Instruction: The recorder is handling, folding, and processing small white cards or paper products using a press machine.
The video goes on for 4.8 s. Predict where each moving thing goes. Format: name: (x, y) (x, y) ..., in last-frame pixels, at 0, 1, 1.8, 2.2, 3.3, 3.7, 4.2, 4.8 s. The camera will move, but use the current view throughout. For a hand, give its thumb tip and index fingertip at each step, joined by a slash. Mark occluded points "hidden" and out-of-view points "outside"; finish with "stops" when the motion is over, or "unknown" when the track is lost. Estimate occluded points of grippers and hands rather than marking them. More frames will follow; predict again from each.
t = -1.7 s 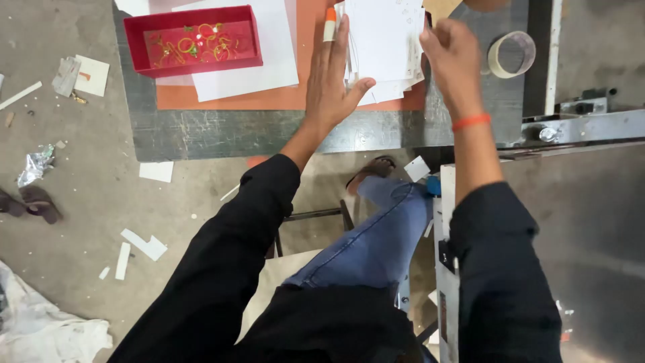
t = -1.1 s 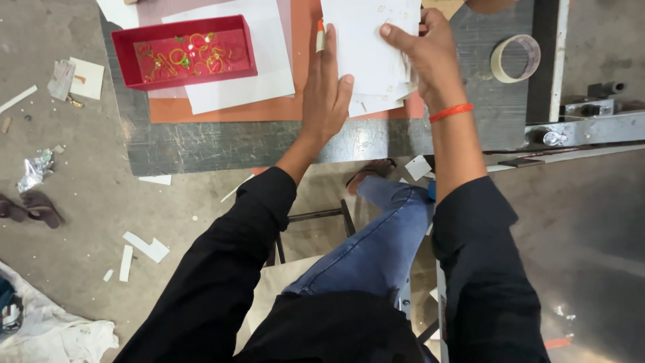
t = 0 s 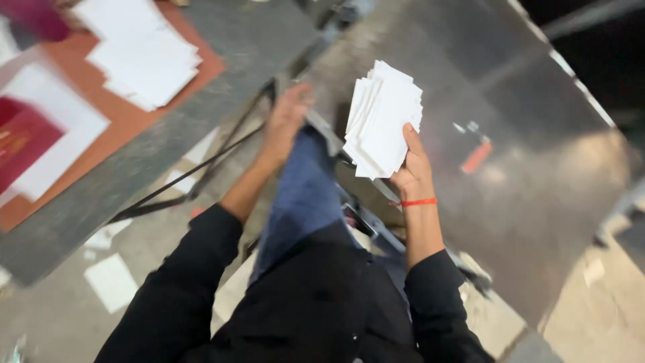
stack of white cards: (383, 119) (471, 187) (471, 180) (468, 172) (467, 186) stops
left hand: (302, 108)/(304, 87) (442, 203)/(468, 152) (447, 198)/(468, 149) (451, 200)/(469, 151) (449, 200)/(459, 142) (444, 202)/(469, 145) (445, 204)/(454, 148) (456, 209)/(458, 149)
right hand: (405, 126)/(394, 118) (458, 214)/(492, 186) (459, 204)/(489, 181) (445, 190)/(505, 165) (478, 212)/(498, 183) (450, 209)/(496, 184) (470, 211)/(488, 185) (470, 204)/(486, 189)

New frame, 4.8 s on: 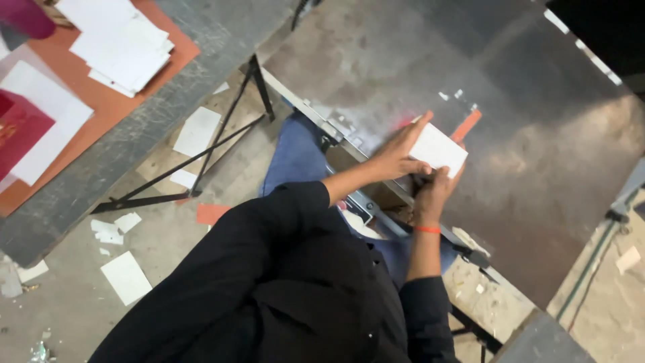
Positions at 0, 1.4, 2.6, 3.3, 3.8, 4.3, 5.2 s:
stack of white cards: (437, 151) (67, 152) (31, 142) stops
stack of white cards: (119, 42) (119, 42) (119, 42) (119, 42) (123, 70) (125, 65) (129, 57)
left hand: (430, 174)/(425, 111) (46, 158)/(68, 159) (69, 61)/(75, 72) (87, 49)/(88, 60) (99, 66)/(66, 55) unknown
right hand: (444, 167)/(460, 150) (437, 168)/(442, 165) (420, 168)/(422, 165) (427, 164)/(427, 164) (427, 168)/(427, 166) (431, 166)/(429, 164) (318, 157)/(315, 146)

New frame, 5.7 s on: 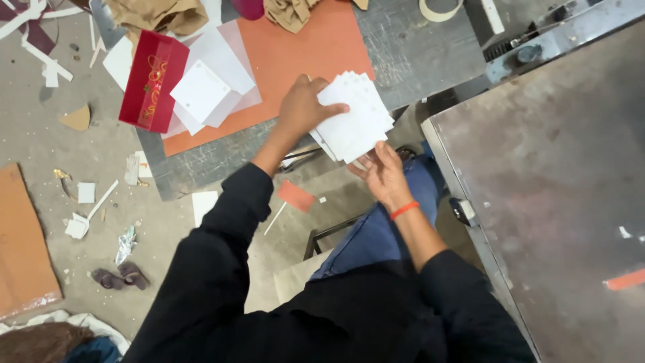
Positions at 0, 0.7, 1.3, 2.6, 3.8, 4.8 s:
stack of white cards: (351, 117) (397, 177) (592, 331) (593, 332) (580, 329) (585, 334)
left hand: (347, 110)/(327, 81) (337, 192)/(330, 173) (576, 338)/(593, 319) (587, 358)/(620, 327) (571, 351)/(594, 322) (575, 351)/(598, 324)
right hand: (382, 141)/(370, 139) (414, 190)/(403, 173) outside/(605, 360) (574, 357)/outside (568, 349)/(600, 346) (591, 354)/outside

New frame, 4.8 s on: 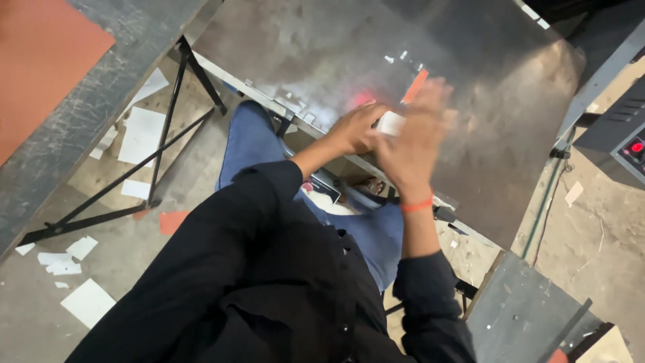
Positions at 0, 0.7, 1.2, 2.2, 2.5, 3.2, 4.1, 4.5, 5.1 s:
stack of white cards: (390, 124) (405, 123) (402, 124) (400, 122) (376, 133) outside outside hidden hidden
left hand: (391, 140)/(391, 110) (395, 140)/(392, 88) (391, 137)/(388, 109) (377, 129)/(380, 99) (357, 144)/(353, 118) outside outside (304, 169)/(300, 164) (237, 190)/(236, 187)
right hand: (376, 123)/(432, 89) (443, 137)/(429, 104) (402, 135)/(412, 124) (399, 140)/(408, 133) (396, 147)/(398, 136) (435, 139)/(428, 134) (432, 139)/(429, 131) (414, 126)/(411, 119) (405, 116)/(405, 111)

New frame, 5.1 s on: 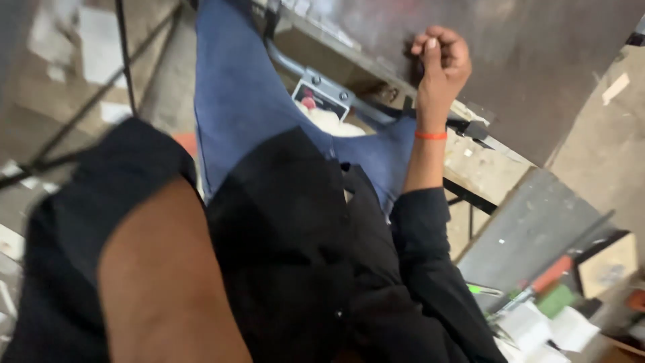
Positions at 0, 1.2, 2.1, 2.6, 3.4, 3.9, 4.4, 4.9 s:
thin stack of white cards: hidden outside outside outside (441, 59) (425, 70) (430, 69) (416, 64)
left hand: (231, 161)/(229, 158) (429, 74)/(432, 72) (373, 74)/(366, 74) (383, 73)/(382, 70) (369, 26)/(383, 1) (387, 69)/(396, 52) (388, 71)/(404, 60) (406, 74)/(414, 60)
right hand: (430, 41)/(429, 34) (463, 128)/(459, 119) outside outside (451, 82)/(438, 68) (511, 221)/(512, 219) outside outside

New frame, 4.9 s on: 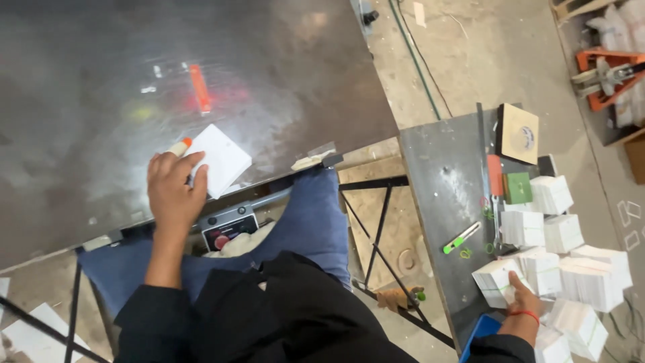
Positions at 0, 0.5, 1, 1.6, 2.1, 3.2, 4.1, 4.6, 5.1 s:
thick stack of white cards: (498, 282) (498, 256) (449, 194) (220, 240) (201, 231) (228, 234) (79, 165) (63, 168) (30, 189)
green rubber band: hidden hidden hidden (251, 201) (232, 196) (279, 174) hidden hidden hidden
left hand: (206, 169)/(201, 157) (201, 169)/(196, 155) (197, 161)/(182, 143) (188, 232)/(199, 194) (224, 216)/(209, 198) (259, 230)/(230, 209) (122, 175)/(57, 161) (118, 171)/(49, 158) (88, 177)/(38, 155)
right hand: (510, 274)/(517, 277) (503, 248)/(525, 253) (437, 184)/(455, 170) (263, 173)/(240, 172) (246, 185)/(246, 173) (292, 171)/(291, 169) (454, 219)/(454, 211) (145, 151)/(120, 132) (127, 163)/(81, 143)

